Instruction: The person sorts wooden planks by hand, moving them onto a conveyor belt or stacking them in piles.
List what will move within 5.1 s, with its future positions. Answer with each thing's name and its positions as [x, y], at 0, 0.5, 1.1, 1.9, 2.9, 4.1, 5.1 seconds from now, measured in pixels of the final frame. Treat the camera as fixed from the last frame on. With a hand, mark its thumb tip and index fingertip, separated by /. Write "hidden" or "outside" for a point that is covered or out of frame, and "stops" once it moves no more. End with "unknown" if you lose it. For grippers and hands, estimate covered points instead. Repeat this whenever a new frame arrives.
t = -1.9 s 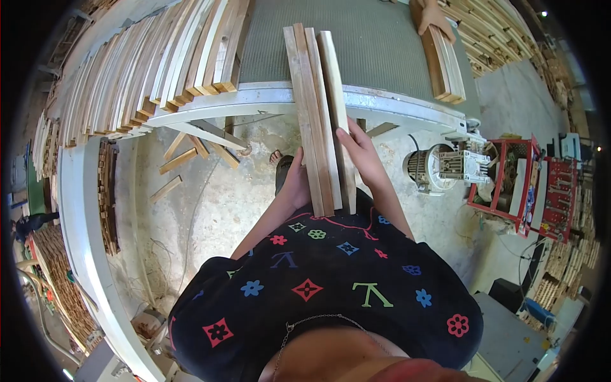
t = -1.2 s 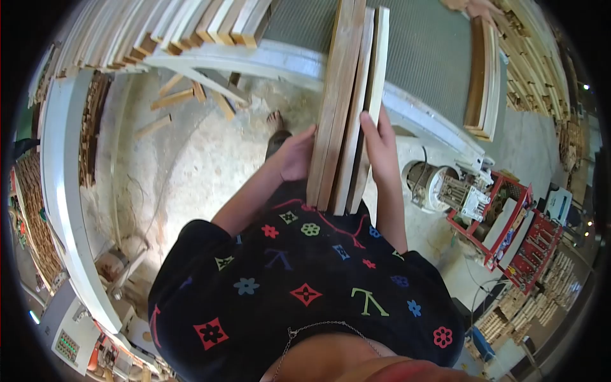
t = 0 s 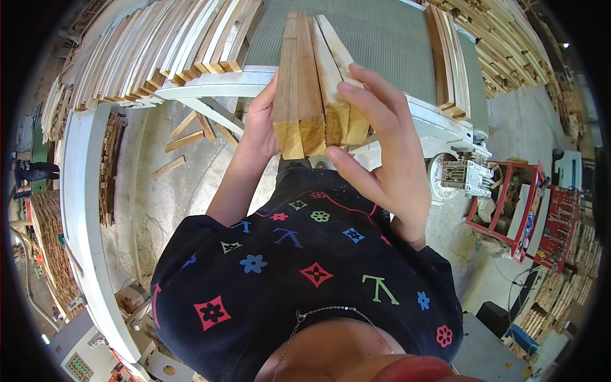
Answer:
bundle of wooden planks: [317, 76] [303, 96] [310, 94] [318, 104] [296, 56] [307, 87] [321, 95]
left hand: [275, 73]/[311, 63] [279, 98]/[331, 95] [289, 118]/[336, 124] [294, 116]/[327, 122] [262, 57]/[309, 49] [296, 110]/[339, 119] [302, 119]/[332, 130]
right hand: [334, 150]/[341, 90] [337, 214]/[312, 208] [413, 94]/[422, 58] [329, 108]/[333, 91] [344, 116]/[340, 57] [510, 93]/[496, 61] [312, 108]/[341, 74]

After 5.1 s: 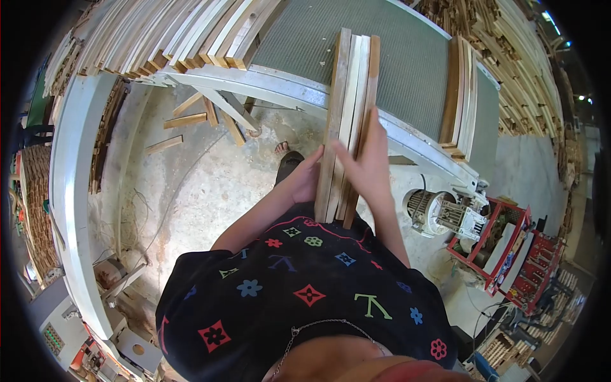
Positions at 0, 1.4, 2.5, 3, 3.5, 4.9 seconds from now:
bundle of wooden planks: [348, 126] [362, 123] [319, 45] [268, 22] stops
bundle of wooden planks: [459, 97] [459, 97] [459, 97] [459, 97] [459, 97] [389, 125]
left hand: [321, 144]/[347, 159] [335, 157]/[367, 170] [300, 135]/[320, 141] [188, 122]/[194, 125] [229, 118]/[227, 115] [389, 146]/[411, 154]
right hand: [338, 142]/[375, 111] [385, 85]/[396, 83] [329, 26]/[363, 13] [313, 8]/[334, 8] [341, 32]/[364, 25] [395, 159]/[430, 142]

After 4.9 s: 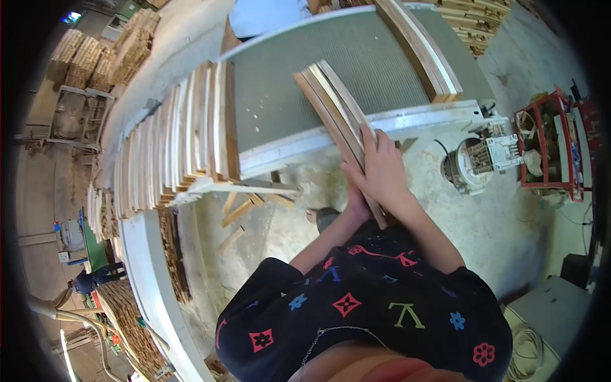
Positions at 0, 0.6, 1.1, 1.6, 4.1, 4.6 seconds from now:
bundle of wooden planks: [346, 134] [350, 160] [335, 159] [311, 138] [327, 158] [331, 161]
left hand: [345, 155]/[377, 143] [328, 186]/[361, 183] [318, 184]/[351, 172] [266, 160]/[307, 130] [306, 183]/[351, 168] [311, 193]/[357, 177]
right hand: [350, 164]/[369, 126] [361, 169]/[362, 141] [339, 163]/[339, 139] [346, 239]/[338, 168] outside [312, 203]/[297, 180]

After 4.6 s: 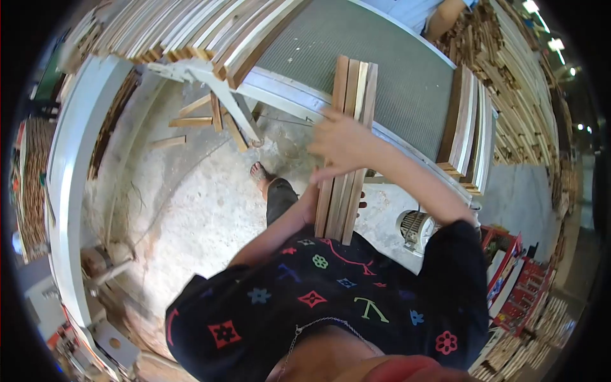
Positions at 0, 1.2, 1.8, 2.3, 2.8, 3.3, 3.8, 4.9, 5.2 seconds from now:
bundle of wooden planks: [347, 148] [348, 149] [344, 148] [349, 154] [345, 141] [345, 141] [359, 120] [277, 39] [265, 36]
left hand: [311, 160]/[359, 178] [326, 160]/[352, 172] [320, 150]/[357, 172] [320, 155]/[345, 168] [322, 142]/[348, 154] [322, 151]/[361, 160] [308, 101]/[357, 102] [251, 138]/[275, 143] [250, 153]/[259, 159]
right hand: [323, 173]/[322, 142] [366, 141]/[368, 135] [420, 163]/[425, 140] [372, 164]/[379, 145] [359, 135]/[367, 121] [363, 119]/[360, 118] [388, 133]/[380, 113] [271, 21]/[315, 10] [352, 49]/[376, 43]

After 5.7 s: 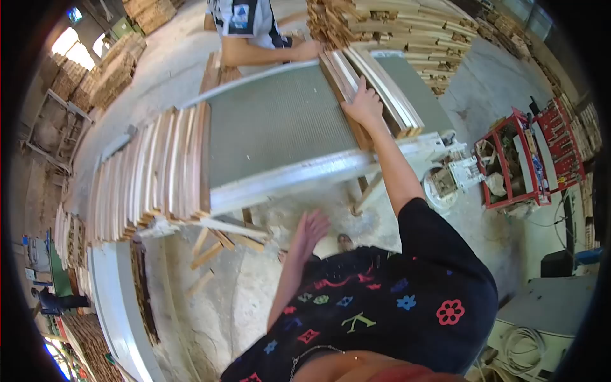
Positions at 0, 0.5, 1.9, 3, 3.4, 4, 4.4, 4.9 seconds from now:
bundle of wooden planks: [350, 95] [334, 181] [317, 197] [320, 202] [309, 197] [312, 195] [319, 183] [324, 183]
left hand: [303, 214]/[320, 211] [318, 198]/[351, 190] [307, 231]/[335, 222] [306, 233]/[338, 232] [304, 229]/[331, 217] [261, 218]/[295, 196] [302, 210]/[322, 194] [311, 204]/[333, 196]
right hand: [345, 107]/[366, 81] [340, 204]/[355, 170] [321, 203]/[319, 184] [319, 202]/[324, 172] [302, 192]/[306, 169] [321, 203]/[284, 206] [332, 184]/[331, 165] [332, 187]/[334, 166]

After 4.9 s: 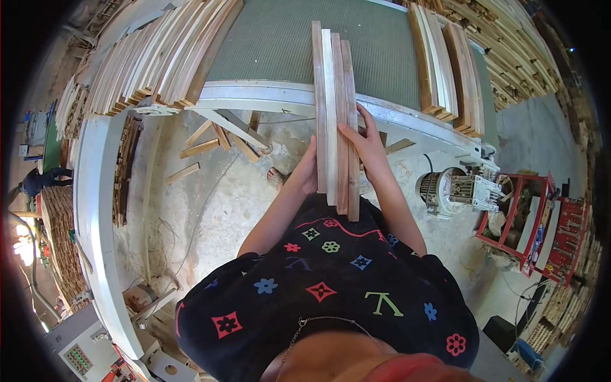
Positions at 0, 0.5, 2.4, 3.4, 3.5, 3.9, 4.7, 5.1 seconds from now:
left hand: [312, 135]/[339, 137] [313, 163]/[338, 163] unknown

